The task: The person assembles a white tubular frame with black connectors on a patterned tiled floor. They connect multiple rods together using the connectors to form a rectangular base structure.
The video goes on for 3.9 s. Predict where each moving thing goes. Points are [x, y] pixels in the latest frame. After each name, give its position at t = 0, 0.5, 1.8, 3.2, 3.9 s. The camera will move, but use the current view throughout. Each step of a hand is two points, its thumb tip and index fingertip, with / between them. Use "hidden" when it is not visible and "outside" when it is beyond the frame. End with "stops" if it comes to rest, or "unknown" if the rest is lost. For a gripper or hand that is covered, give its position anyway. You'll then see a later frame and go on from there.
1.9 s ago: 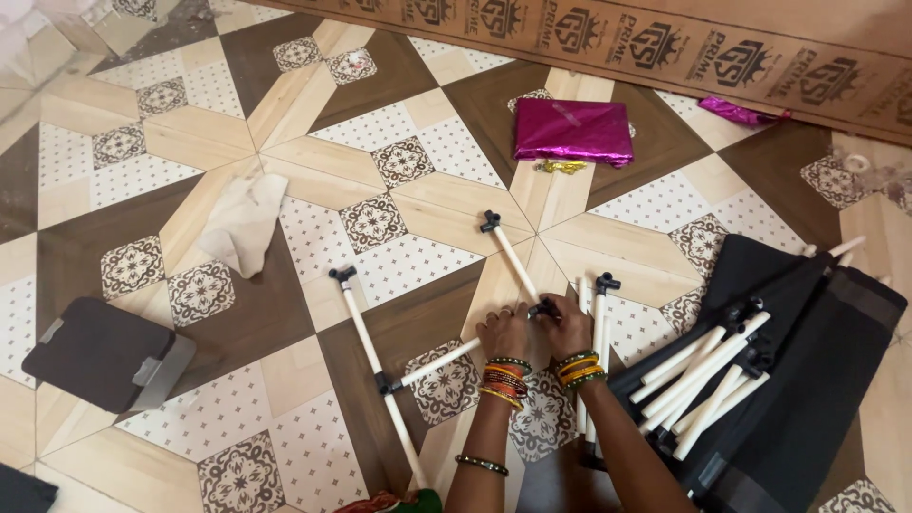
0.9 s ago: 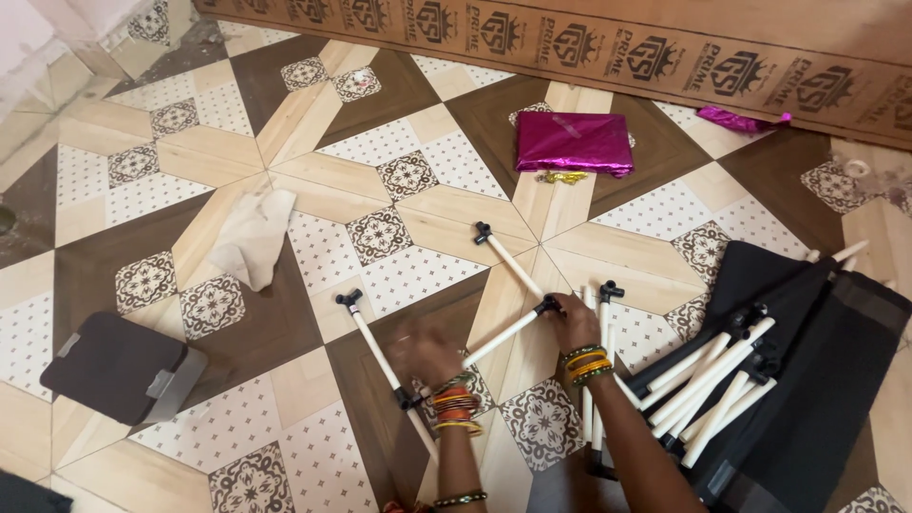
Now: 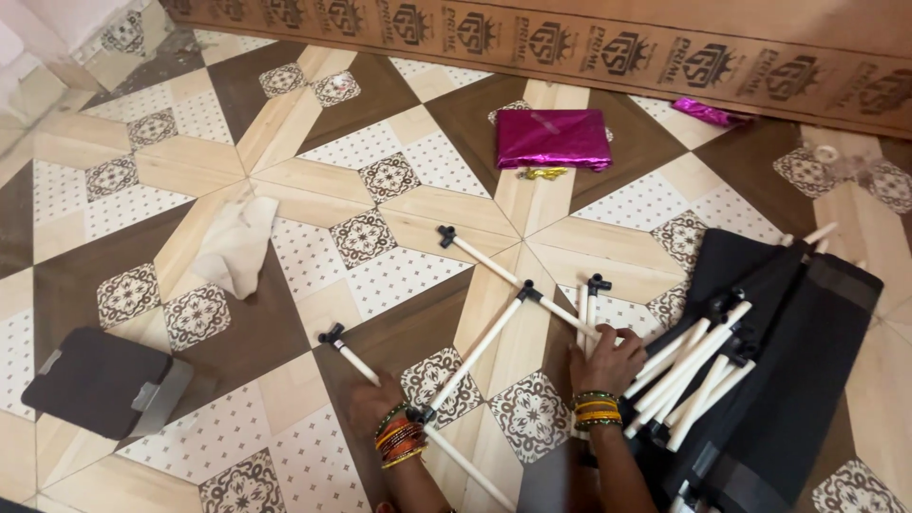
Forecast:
white tube frame with black connectors: [477, 352] [477, 350] [514, 360] [529, 353] [540, 348]
long white jointed rod with black connectors: [529, 291] [526, 293] [553, 279] [558, 277] [561, 286]
plain white rod: hidden hidden [480, 325] [418, 293] [422, 324]
left hand: [385, 370]/[381, 391] [394, 364]/[380, 364] [394, 363]/[374, 357] [403, 350]/[373, 347] [452, 271]/[452, 245]
right hand: [575, 346]/[601, 332] [579, 366]/[602, 366] [474, 333]/[453, 320] [427, 296]/[418, 277] [469, 247]/[468, 236]

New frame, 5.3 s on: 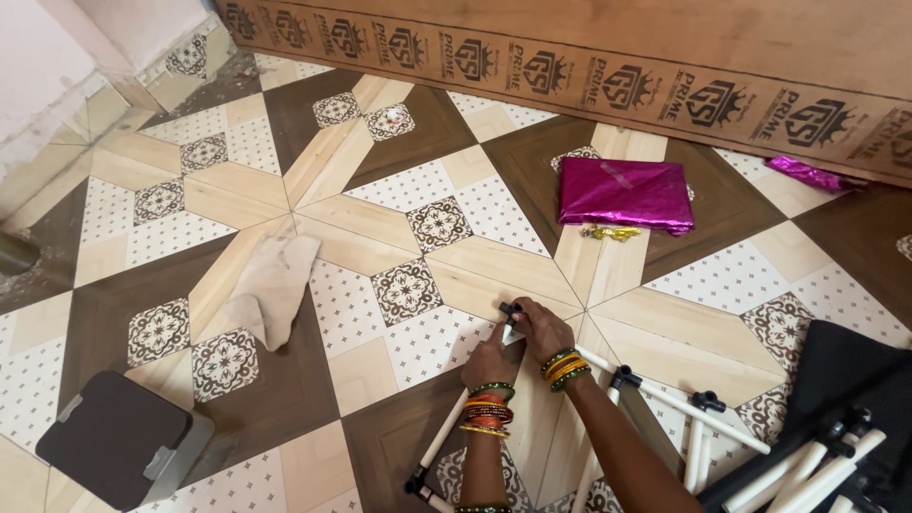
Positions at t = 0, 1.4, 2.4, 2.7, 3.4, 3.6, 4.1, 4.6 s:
white tube frame with black connectors: [594, 456] [573, 462] [578, 431] [538, 430] [534, 444] [534, 445] [539, 440] [538, 435]
long white jointed rod with black connectors: [624, 378] [608, 370] [681, 403] [638, 425] [634, 448] [634, 445] stops
plain white rod: [462, 400] [459, 382] [541, 311] [531, 313] [534, 326] [529, 329] [539, 325] [538, 322]
left hand: [519, 348]/[504, 322] [439, 435]/[400, 429] [465, 380]/[455, 353] [456, 421]/[442, 405] [436, 459]/[425, 448] [440, 463]/[433, 452] [449, 462]/[432, 466] [446, 456]/[438, 460]
right hand: [514, 314]/[516, 305] [641, 391]/[642, 379] [679, 428]/[689, 422] [639, 443]/[651, 438] [633, 471]/[647, 467] [636, 475]/[650, 448] [653, 482]/[666, 456] [649, 477]/[674, 463]

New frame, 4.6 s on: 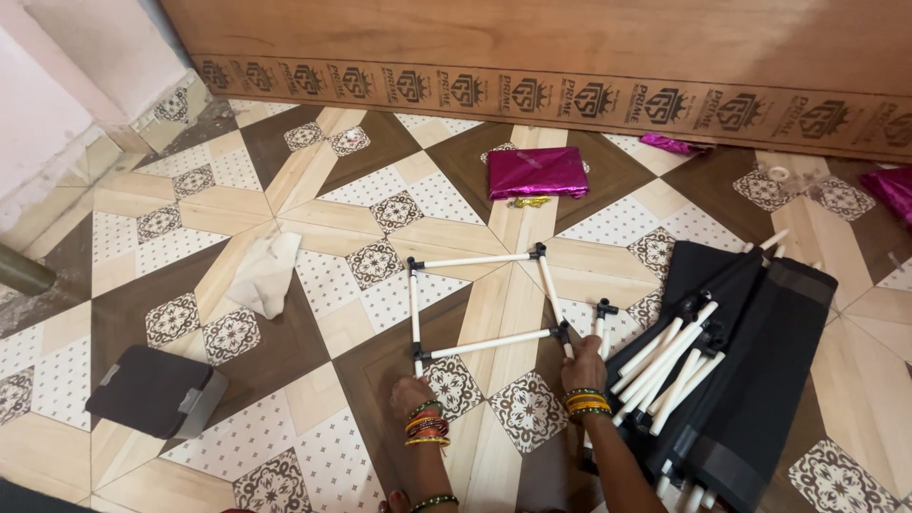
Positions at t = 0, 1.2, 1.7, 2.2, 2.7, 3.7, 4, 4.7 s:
white tube frame with black connectors: [489, 345] [478, 323] [477, 306] [482, 298] [480, 289] [484, 290] [482, 290] [484, 283]
long white jointed rod with black connectors: [560, 332] [544, 302] [538, 278] [538, 264] [539, 258] [541, 258] [540, 257] [542, 250]
plain white rod: [476, 261] [450, 250] [440, 238] [438, 239] [439, 230] stops
white rod with a black connector at each end: [600, 349] [600, 349] [619, 394] [564, 371] [545, 380] [540, 377] [537, 376] [536, 370]
left hand: [422, 377]/[417, 383] [417, 376]/[411, 370] [434, 355]/[429, 343] [447, 361]/[447, 350] [451, 366]/[447, 350] [454, 363]/[457, 351] [453, 364]/[459, 355] [456, 356]/[460, 348]
right hand: [570, 356]/[584, 340] [596, 355]/[585, 340] [599, 436]/[588, 416] [530, 389]/[522, 376] [518, 409]/[499, 395] [509, 405]/[491, 394] [502, 406]/[485, 394] [487, 408]/[482, 388]

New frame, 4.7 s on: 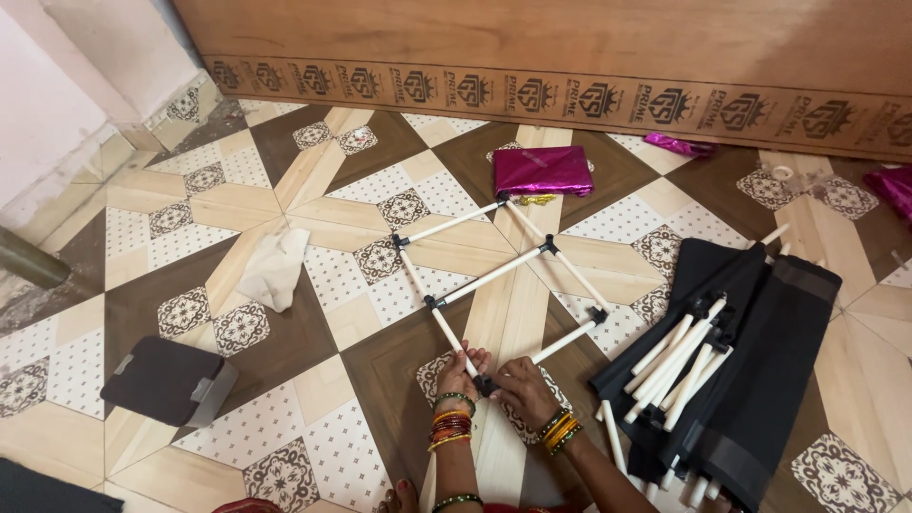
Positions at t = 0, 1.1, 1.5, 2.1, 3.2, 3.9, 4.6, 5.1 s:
white tube frame with black connectors: [490, 276] [488, 279] [489, 277] [490, 277] [491, 280] [463, 288] [454, 291] [453, 293]
long white jointed rod with black connectors: [549, 245] [547, 251] [548, 247] [548, 246] [548, 251] [524, 262] [517, 271] [518, 272]
white rod with a black connector at each end: [542, 355] [551, 358] [557, 357] [551, 355] [548, 355] [510, 370] [482, 384] [482, 385]
left hand: [462, 348]/[467, 341] [456, 350]/[462, 344] [462, 350]/[466, 343] [463, 352]/[469, 346] [465, 354]/[470, 349] [425, 361]/[420, 358] [557, 334]/[545, 338] [560, 335]/[545, 336]
right hand: [493, 398]/[489, 378] [509, 398]/[498, 386] [505, 385]/[498, 377] [491, 384]/[485, 372] [488, 385]/[481, 373] [581, 346]/[585, 326] [560, 366]/[566, 347] [560, 364]/[567, 347]

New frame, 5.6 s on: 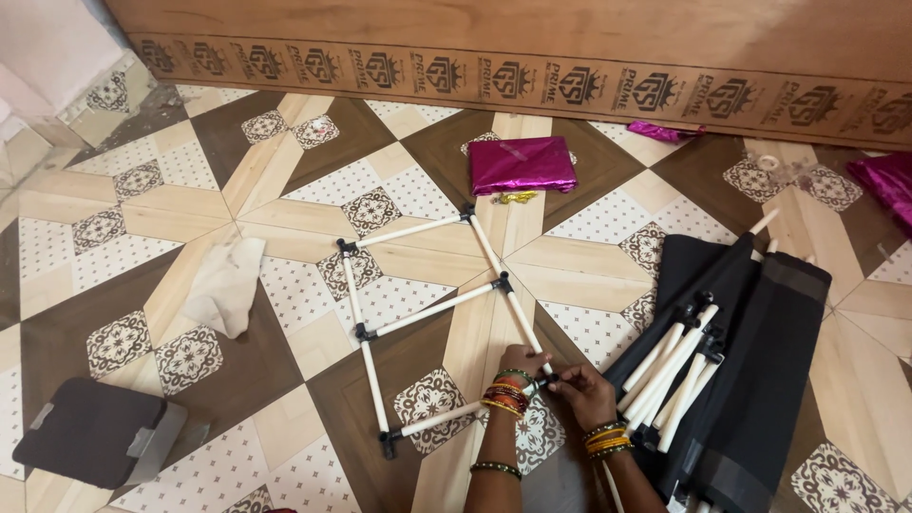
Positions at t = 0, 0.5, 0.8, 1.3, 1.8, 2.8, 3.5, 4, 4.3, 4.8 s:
white tube frame with black connectors: [433, 309] [435, 306] [444, 298] [449, 296] [445, 294] [454, 292] [450, 290] [458, 292] [440, 300] [397, 330]
long white jointed rod with black connectors: [503, 284] [505, 283] [509, 266] [510, 262] [505, 254] [511, 252] [506, 247] [513, 251] [495, 254] [446, 275]
plain white rod: [408, 231] [411, 230] [408, 228] [408, 225] [399, 226] [403, 230] [393, 231] [404, 232] [382, 242] [329, 276]
white rod with a black connector at each end: [467, 409] [467, 408] [488, 389] [500, 381] [506, 366] [522, 363] [520, 357] [528, 361] [511, 366] [480, 386]
plain white rod: [613, 487] [613, 487] [613, 487] [613, 487] [613, 487] [545, 446] [513, 481] [513, 480] [503, 483] outside
left hand: [549, 355]/[542, 363] [548, 357]/[539, 366] [539, 345]/[537, 345] [410, 377]/[401, 397] [421, 388]/[417, 396] [446, 398]/[443, 383] [449, 394]/[450, 386] [455, 395]/[457, 393] [443, 399]/[447, 395] [412, 430]/[399, 431]
right hand: [555, 385]/[560, 377] [555, 379]/[556, 371] [571, 350]/[576, 344] [595, 356]/[586, 338] [595, 378]/[595, 382] [499, 421]/[488, 406] [481, 440]/[478, 428] [477, 429]/[474, 443] [502, 405]/[500, 404] [677, 390]/[683, 385]

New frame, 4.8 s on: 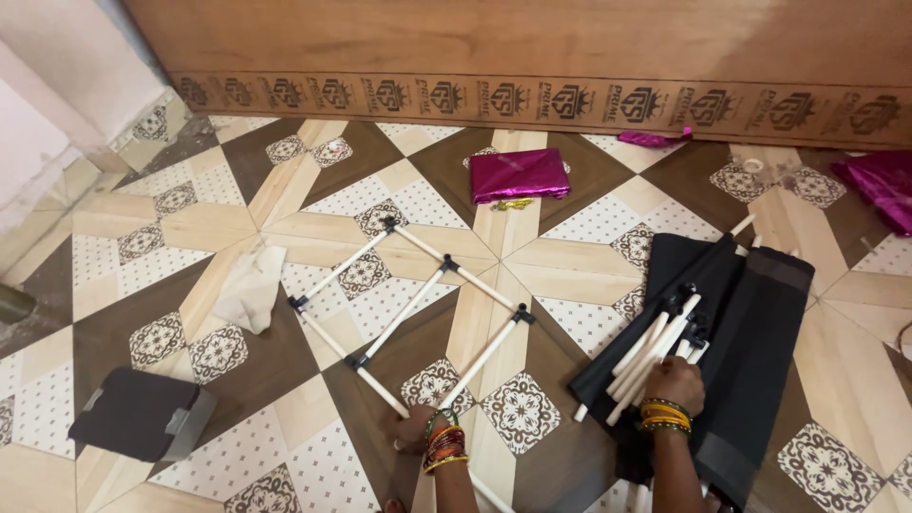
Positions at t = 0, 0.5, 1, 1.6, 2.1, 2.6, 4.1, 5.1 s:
white tube frame with black connectors: [403, 313] [404, 305] [361, 353] [366, 361] [366, 362] [369, 360] [376, 365] [378, 356]
long white jointed rod with black connectors: [447, 264] [449, 255] [396, 287] [396, 292] [397, 293] [400, 292] [408, 294] [408, 286]
plain white rod: [343, 265] [345, 257] [284, 317] [283, 331] [284, 330] [287, 329] [295, 330] [298, 321]
white rod with a black connector at each end: [479, 363] [482, 353] [453, 381] [461, 385] [459, 395] [465, 394] [474, 389] [475, 379]
plain white rod: [484, 492] hidden hidden [494, 509] [495, 511] [503, 511] hidden hidden
white rod with one black connector: [675, 363] [677, 362] [570, 362] [627, 348] stops
plain white rod: hidden hidden hidden hidden hidden hidden [554, 360] [557, 336]
left hand: [418, 402]/[406, 404] [478, 363]/[466, 349] [455, 391]/[443, 391] [470, 374]/[451, 375] [487, 374]/[473, 342] [487, 375]/[475, 343] [479, 374]/[477, 348] [495, 331]/[496, 305]
right hand: [658, 363]/[664, 359] [670, 358]/[685, 363] [572, 346]/[582, 334] [663, 352]/[670, 340] [659, 366]/[678, 358] [579, 410]/[570, 405] [534, 350]/[524, 329] [535, 328]/[518, 309]

